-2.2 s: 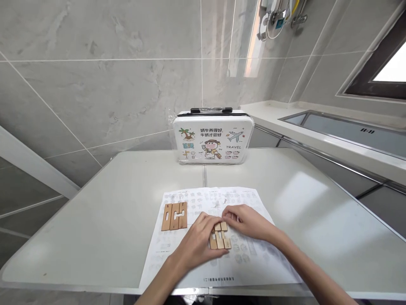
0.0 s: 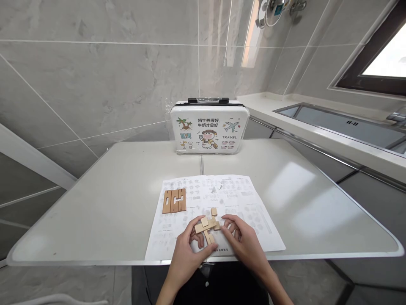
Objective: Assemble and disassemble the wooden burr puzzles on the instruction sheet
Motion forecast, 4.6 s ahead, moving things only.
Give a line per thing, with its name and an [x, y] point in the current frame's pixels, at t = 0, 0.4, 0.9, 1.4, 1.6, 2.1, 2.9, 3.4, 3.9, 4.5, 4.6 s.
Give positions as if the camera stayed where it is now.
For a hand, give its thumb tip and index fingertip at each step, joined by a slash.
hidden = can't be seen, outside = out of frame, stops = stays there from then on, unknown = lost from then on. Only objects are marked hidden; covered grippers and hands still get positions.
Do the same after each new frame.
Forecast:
small light wooden burr puzzle: [209, 226] [207, 225] [209, 233] [212, 239] [213, 240] [209, 240] [247, 185] [249, 180] stops
left hand: [216, 243]/[204, 217] [213, 238]/[202, 215] [218, 247]/[207, 220] [223, 258]/[215, 225] [223, 263]/[217, 227] [219, 263]/[213, 226] [217, 246]/[216, 232] [216, 245]/[217, 235] [217, 244]/[218, 238] [187, 210]/[183, 188] [188, 211]/[184, 189]
right hand: [223, 226]/[221, 221] [215, 229]/[216, 225] [222, 238]/[216, 233] [225, 241]/[216, 238] [223, 244]/[216, 241] [220, 237]/[218, 243] [254, 185]/[258, 196] [255, 178]/[261, 190] [259, 195]/[262, 200] [256, 222]/[257, 229] [257, 223]/[256, 229]

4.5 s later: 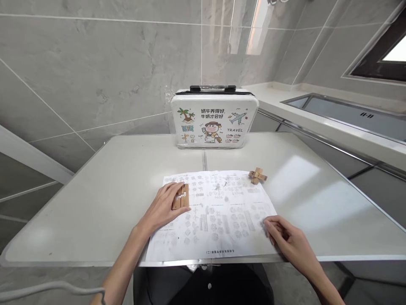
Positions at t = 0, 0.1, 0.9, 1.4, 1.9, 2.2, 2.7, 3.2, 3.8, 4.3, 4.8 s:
brown flat-slat wooden burr puzzle: [181, 197] [182, 197] [223, 218] [217, 217] [205, 228] [205, 230] [203, 225] [206, 224] [221, 224] [239, 212] [236, 218]
left hand: [189, 208]/[184, 184] [191, 209]/[186, 185] [233, 247]/[228, 198] [208, 223]/[201, 196] [182, 210]/[205, 207] [184, 213]/[207, 209] [185, 224]/[197, 204] [204, 238]/[207, 210] [209, 239]/[212, 213] [228, 240]/[227, 202] [235, 245]/[238, 198]
right hand: [265, 222]/[264, 229] [266, 222]/[264, 229] [258, 227]/[255, 229] [231, 234]/[226, 223] [222, 261]/[205, 242] [220, 259]/[205, 244] [211, 230]/[209, 230] [213, 229]/[212, 233] [227, 225]/[225, 231] [248, 213]/[242, 217] [244, 212]/[246, 224]

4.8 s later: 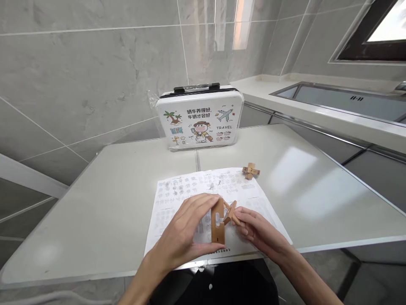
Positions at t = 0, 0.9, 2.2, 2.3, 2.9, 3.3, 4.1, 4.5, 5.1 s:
brown flat-slat wooden burr puzzle: [223, 219] [225, 237] [226, 231] [226, 229] [231, 177] [228, 167] stops
left hand: [224, 247]/[222, 200] [228, 241]/[246, 214] [224, 235]/[242, 215] [225, 236]/[241, 211] [175, 187]/[173, 178] [165, 183]/[165, 179] [165, 183]/[165, 181] [164, 183]/[165, 181] [153, 193]/[158, 198]
right hand: [234, 212]/[238, 224] [231, 221]/[241, 232] [236, 228]/[244, 239] [235, 227]/[243, 238] [231, 178]/[238, 179] [233, 170]/[235, 169] [233, 173]/[240, 180] [227, 183]/[231, 188] [219, 189]/[231, 197]

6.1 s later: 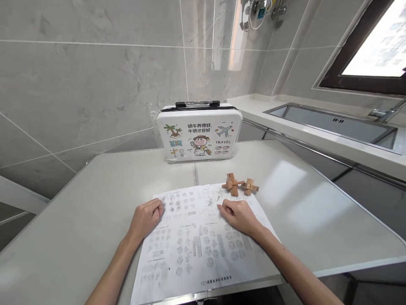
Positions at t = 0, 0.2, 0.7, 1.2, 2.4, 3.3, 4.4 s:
small light wooden burr puzzle: [249, 187] [249, 187] [249, 187] [249, 187] [192, 191] [192, 197] [189, 196]
left hand: [153, 211]/[157, 218] [153, 211]/[158, 218] [154, 211]/[159, 218] [155, 212]/[160, 220] [197, 200]/[196, 182] [201, 208]/[193, 192] [187, 196]/[187, 195]
right hand: [221, 206]/[231, 216] [221, 206]/[231, 215] [225, 200]/[235, 212] [256, 184]/[256, 188] [196, 192]/[199, 195] [194, 203]/[194, 199] [195, 205]/[194, 202]

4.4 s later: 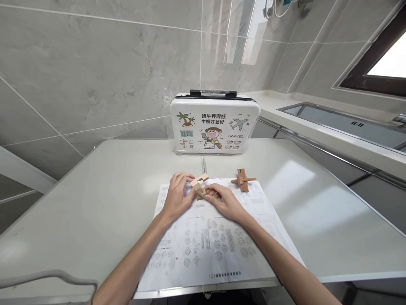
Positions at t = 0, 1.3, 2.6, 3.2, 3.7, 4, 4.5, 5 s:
small light wooden burr puzzle: [199, 186] [198, 191] [172, 187] stops
brown flat-slat wooden burr puzzle: [242, 180] [242, 180] [242, 180] [242, 180] [242, 180] [242, 178] [220, 178] [208, 199]
left hand: [196, 185]/[196, 185] [204, 203]/[200, 182] [199, 199]/[198, 200] [201, 202]/[198, 209] [202, 202]/[199, 209] [202, 202]/[199, 208] [203, 195]/[199, 194] [214, 222]/[214, 185]
right hand: [205, 195]/[203, 193] [205, 195]/[205, 195] [209, 195]/[205, 195] [210, 185]/[210, 188] [233, 172]/[229, 179] [240, 171]/[235, 178] [212, 186]/[214, 193] [208, 207]/[214, 213]

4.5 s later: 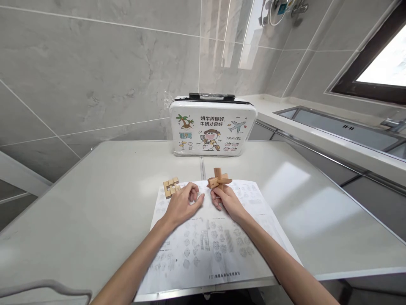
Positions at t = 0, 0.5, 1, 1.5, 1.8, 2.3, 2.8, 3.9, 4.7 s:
brown flat-slat wooden burr puzzle: [219, 180] [207, 201] [199, 190] [201, 192] [201, 192] [199, 191] [198, 192] [215, 193] [207, 184]
left hand: [202, 196]/[198, 195] [214, 223]/[213, 186] [209, 203]/[199, 178] [211, 205]/[202, 182] [212, 206]/[202, 182] [210, 206]/[200, 180] [211, 205]/[200, 180] [211, 203]/[207, 192] [207, 191]/[206, 188]
right hand: [211, 188]/[213, 194] [208, 208]/[213, 214] [209, 188]/[207, 191] [209, 188]/[208, 192] [210, 188]/[206, 190] [208, 191]/[206, 194] [206, 194]/[205, 197] [211, 190]/[212, 192] [209, 192]/[213, 194]

